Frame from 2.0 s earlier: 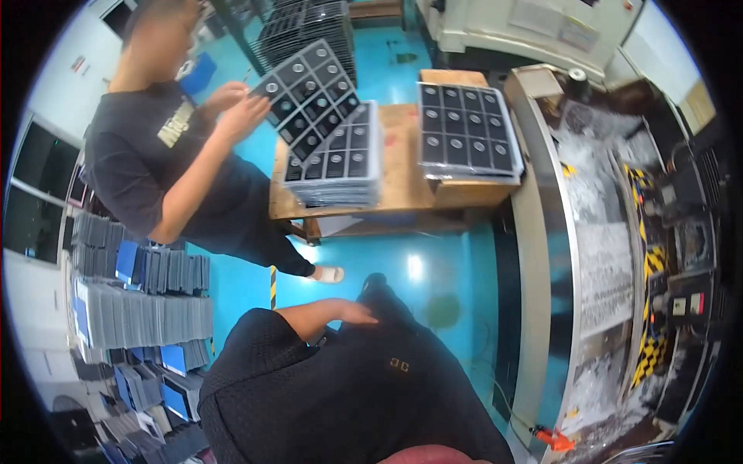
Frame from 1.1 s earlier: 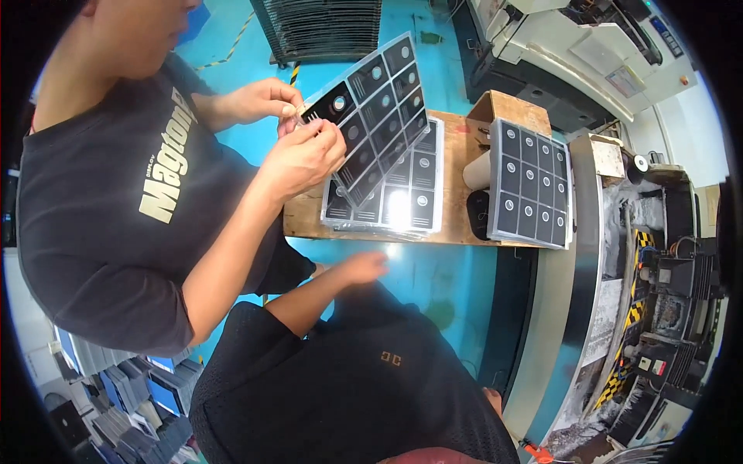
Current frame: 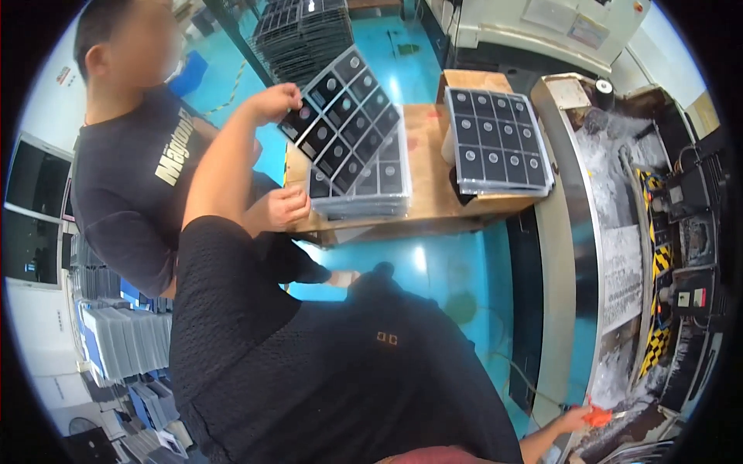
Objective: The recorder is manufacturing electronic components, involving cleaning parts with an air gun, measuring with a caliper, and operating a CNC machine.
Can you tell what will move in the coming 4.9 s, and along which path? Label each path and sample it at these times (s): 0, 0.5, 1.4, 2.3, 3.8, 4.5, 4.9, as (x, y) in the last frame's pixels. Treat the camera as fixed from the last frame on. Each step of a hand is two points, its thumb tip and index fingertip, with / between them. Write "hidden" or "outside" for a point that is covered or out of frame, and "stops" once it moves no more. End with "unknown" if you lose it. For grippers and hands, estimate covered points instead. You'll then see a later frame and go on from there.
clear sheet printed with black panels: (341, 118) (437, 125) (428, 117) (405, 121) (415, 123) (398, 121) (403, 117)
orange air gun: (597, 416) (549, 315) (491, 201) (467, 196) (430, 112) (421, 115) (456, 144)
left hand: (307, 104)/(304, 102) (371, 136)/(387, 119) (377, 107)/(395, 92) (367, 110)/(382, 92) (356, 114)/(379, 97) (346, 120)/(374, 108) (351, 124)/(380, 108)
right hand: (589, 411)/(594, 411) (528, 320)/(546, 301) (476, 221)/(500, 207) (452, 215)/(480, 208) (407, 153)/(435, 141) (400, 154)/(435, 147) (427, 177)/(461, 180)

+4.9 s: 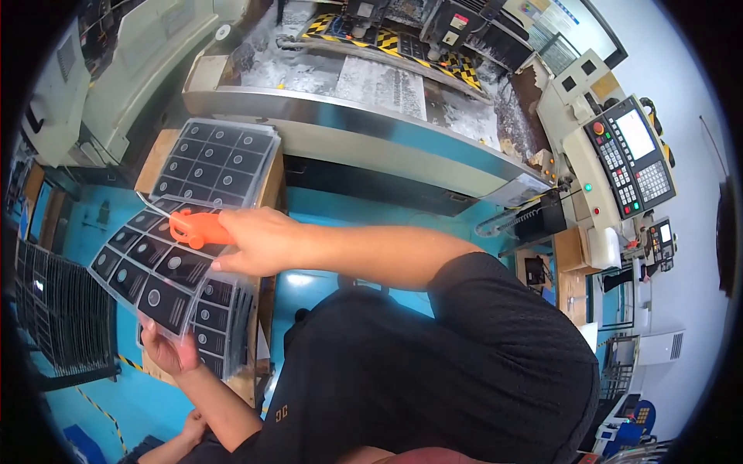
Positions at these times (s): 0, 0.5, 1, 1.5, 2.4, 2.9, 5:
clear sheet printed with black panels: (157, 264) (154, 265) (146, 253) (164, 280) (194, 319) (195, 311) hidden
orange air gun: (197, 227) (201, 225) (201, 209) (372, 198) (382, 238) (475, 124) (418, 122)
left hand: (153, 325)/(144, 288) (155, 324)/(144, 288) (135, 310)/(139, 293) (130, 277)/(133, 277) (181, 333)/(172, 322) (204, 371)/(185, 341) (368, 273)/(360, 263)
right hand: (221, 268)/(233, 233) (223, 264)/(236, 231) (233, 249)/(235, 219) (402, 240)/(408, 226) (419, 266)/(418, 253) (462, 127)/(466, 125) (452, 365)/(449, 369)

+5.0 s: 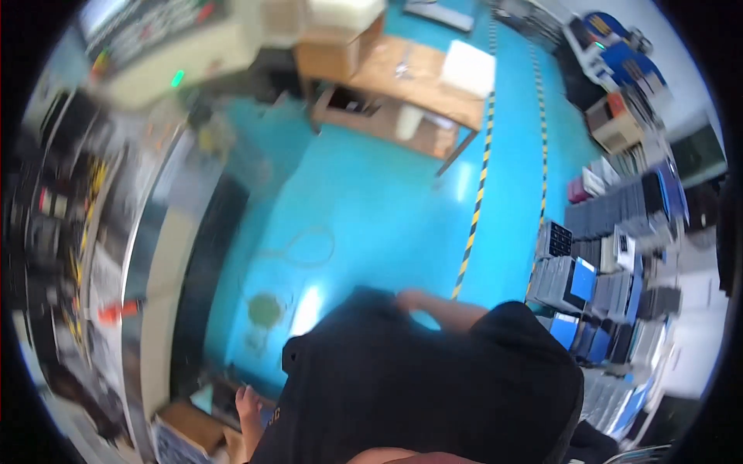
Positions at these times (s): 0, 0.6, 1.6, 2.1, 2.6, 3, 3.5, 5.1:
left hand: (249, 387)/(243, 381) (356, 208)/(352, 211) (514, 100)/(511, 103) (504, 53)/(500, 55) (471, 35)/(469, 37) (435, 9)/(434, 12) outside outside/(368, 2)
right hand: (395, 299)/(401, 299) (474, 255)/(472, 263) (565, 150)/(564, 154) (551, 112)/(550, 114) (505, 37)/(505, 40) (466, 12)/(468, 15) outside outside

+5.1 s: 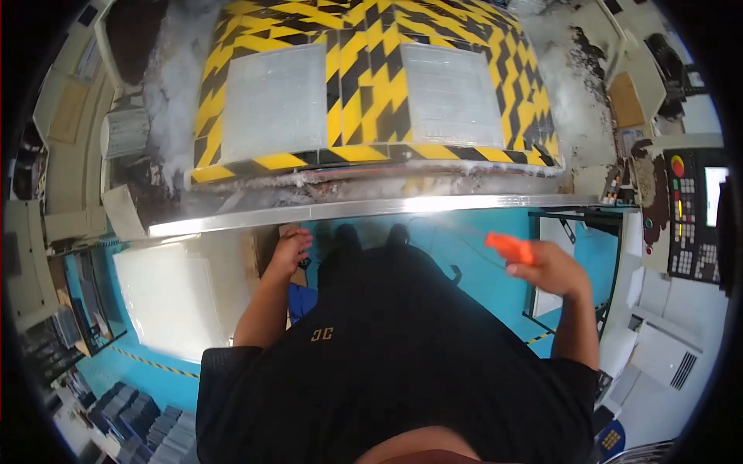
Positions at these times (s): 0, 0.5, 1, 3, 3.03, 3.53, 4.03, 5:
orange air gun: (511, 248) (558, 196) (558, 206) stops
clear plastic sheet: hidden hidden hidden hidden hidden (627, 224) (645, 226) (633, 281)
left hand: (304, 235)/(307, 230) (361, 246)/(359, 250) (491, 248)/(487, 249) (551, 280)/(551, 279) (552, 282)/(552, 281) (554, 285)/(555, 285) unknown
right hand: (510, 271)/(511, 256) (541, 201)/(546, 200) (533, 309)/(532, 304) (640, 240)/(639, 239) (639, 240)/(638, 238) (643, 218)/(639, 217) (652, 214)/(648, 214) (636, 261)/(635, 264)

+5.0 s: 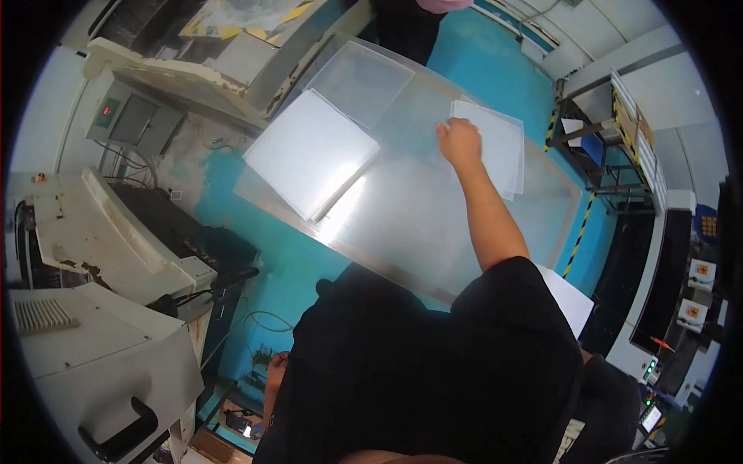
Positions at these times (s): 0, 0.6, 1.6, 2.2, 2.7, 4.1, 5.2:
stack of translucent white plastic sheets: (311, 153) (311, 153) (321, 164) (439, 268) (439, 277) stops
left hand: (287, 358)/(289, 355) (304, 375)/(307, 371) (295, 144)/(288, 139) (413, 279)/(403, 253) (414, 278)/(400, 246) stops
right hand: (437, 128)/(451, 123) (363, 101)/(367, 89) (343, 181)/(375, 167) (466, 275)/(494, 258) (426, 230)/(427, 217) (426, 230)/(428, 218) (424, 232)/(427, 226)

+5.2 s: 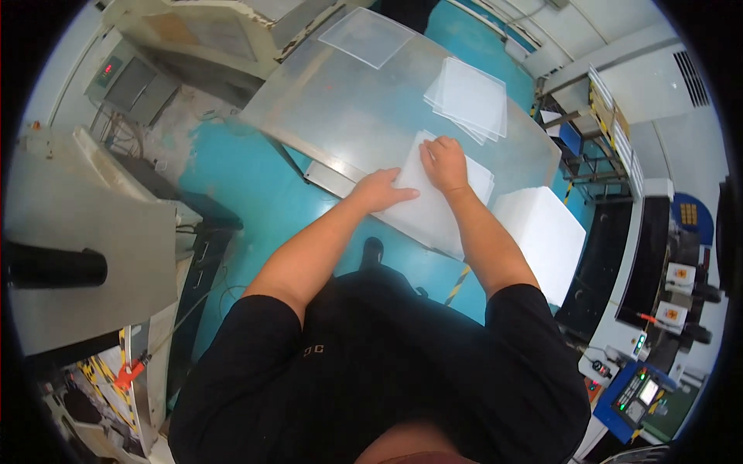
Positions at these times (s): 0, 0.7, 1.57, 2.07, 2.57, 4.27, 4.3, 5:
orange air gun: (129, 374) (129, 374) (129, 374) (129, 374) (129, 374) (100, 420) (102, 420) (106, 463)
clear plastic sheet: (441, 194) (411, 191) (341, 133) (350, 129) hidden hidden hidden hidden
left hand: (416, 195)/(398, 173) (410, 141)/(414, 149) (306, 175)/(291, 157) (312, 393)/(319, 391) (252, 432)/(255, 426) (161, 463)/(155, 462) stops
right hand: (425, 148)/(427, 144) (413, 146)/(416, 144) (431, 146)/(446, 129) (429, 142)/(443, 121) (202, 360)/(196, 349) (108, 410)/(102, 400) (106, 408)/(101, 399) (100, 452)/(92, 446)

